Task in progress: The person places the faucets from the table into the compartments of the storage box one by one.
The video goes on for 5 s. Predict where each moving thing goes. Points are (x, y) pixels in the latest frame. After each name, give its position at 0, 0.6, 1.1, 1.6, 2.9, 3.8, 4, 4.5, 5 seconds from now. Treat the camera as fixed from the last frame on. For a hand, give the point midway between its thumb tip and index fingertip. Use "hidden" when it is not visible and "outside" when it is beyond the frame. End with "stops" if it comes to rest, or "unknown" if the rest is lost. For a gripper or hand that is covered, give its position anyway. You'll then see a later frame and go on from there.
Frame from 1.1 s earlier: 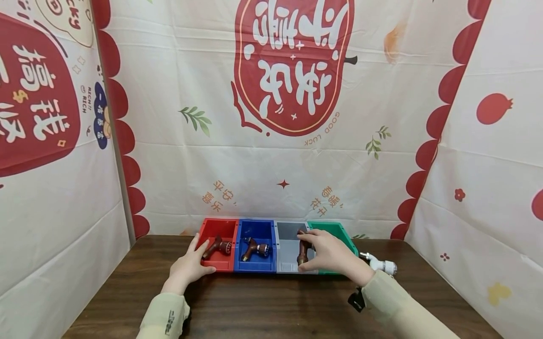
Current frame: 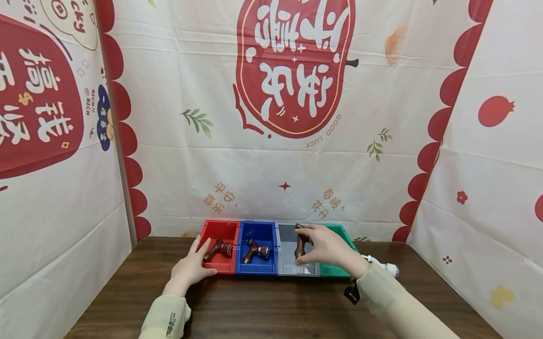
brown faucet: (301, 243) (301, 238) (302, 237) (300, 236) (300, 233) (298, 233) stops
right hand: (303, 247) (301, 242) (303, 241) (301, 240) (302, 236) (300, 236) stops

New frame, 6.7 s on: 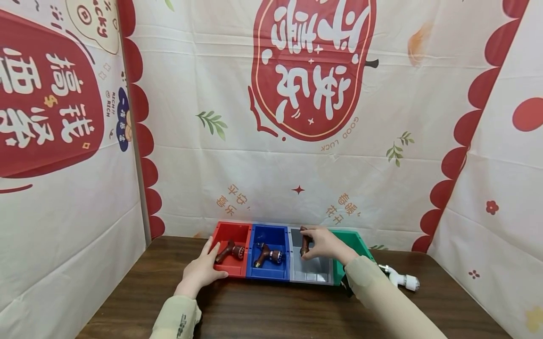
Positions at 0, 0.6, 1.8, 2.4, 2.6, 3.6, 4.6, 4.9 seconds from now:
brown faucet: (305, 242) (305, 244) (304, 246) (303, 247) (303, 248) (302, 250) stops
right hand: (309, 246) (308, 247) (307, 250) (307, 250) (306, 251) (305, 253) (304, 257) (304, 258)

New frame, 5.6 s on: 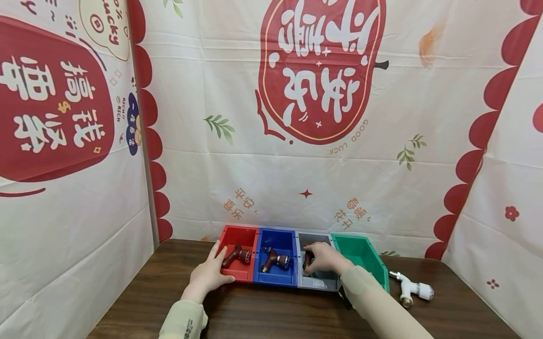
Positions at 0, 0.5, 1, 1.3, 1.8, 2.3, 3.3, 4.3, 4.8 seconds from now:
right hand: (311, 263) (312, 265) (312, 268) (314, 270) (314, 271) (312, 265) (383, 257) (406, 291) (407, 293)

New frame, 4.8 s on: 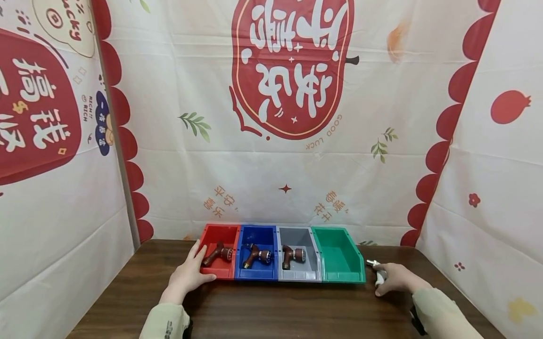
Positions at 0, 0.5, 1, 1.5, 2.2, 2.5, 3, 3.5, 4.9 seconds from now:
white faucet: (381, 272) (382, 273) (383, 273) (386, 271) (388, 269) (389, 268) (391, 266) (391, 263) (391, 258)
right hand: (384, 280) (384, 281) (386, 281) (389, 279) (391, 276) (392, 275) (393, 274) (395, 271) (393, 265)

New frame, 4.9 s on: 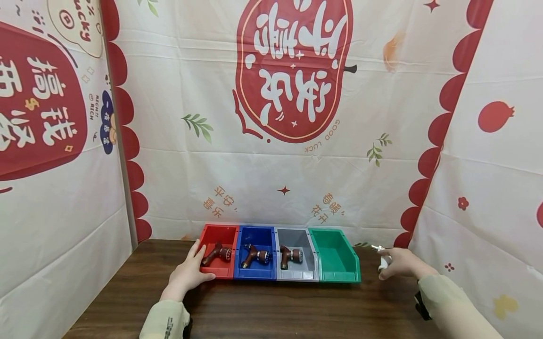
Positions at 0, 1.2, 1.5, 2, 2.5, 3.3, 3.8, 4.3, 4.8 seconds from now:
white faucet: (385, 258) (385, 254) (385, 253) (384, 253) (381, 251) (377, 250) (375, 247) (371, 245) (369, 244)
right hand: (387, 265) (388, 261) (388, 261) (386, 260) (383, 259) (380, 257) (377, 255) (374, 253) (371, 252)

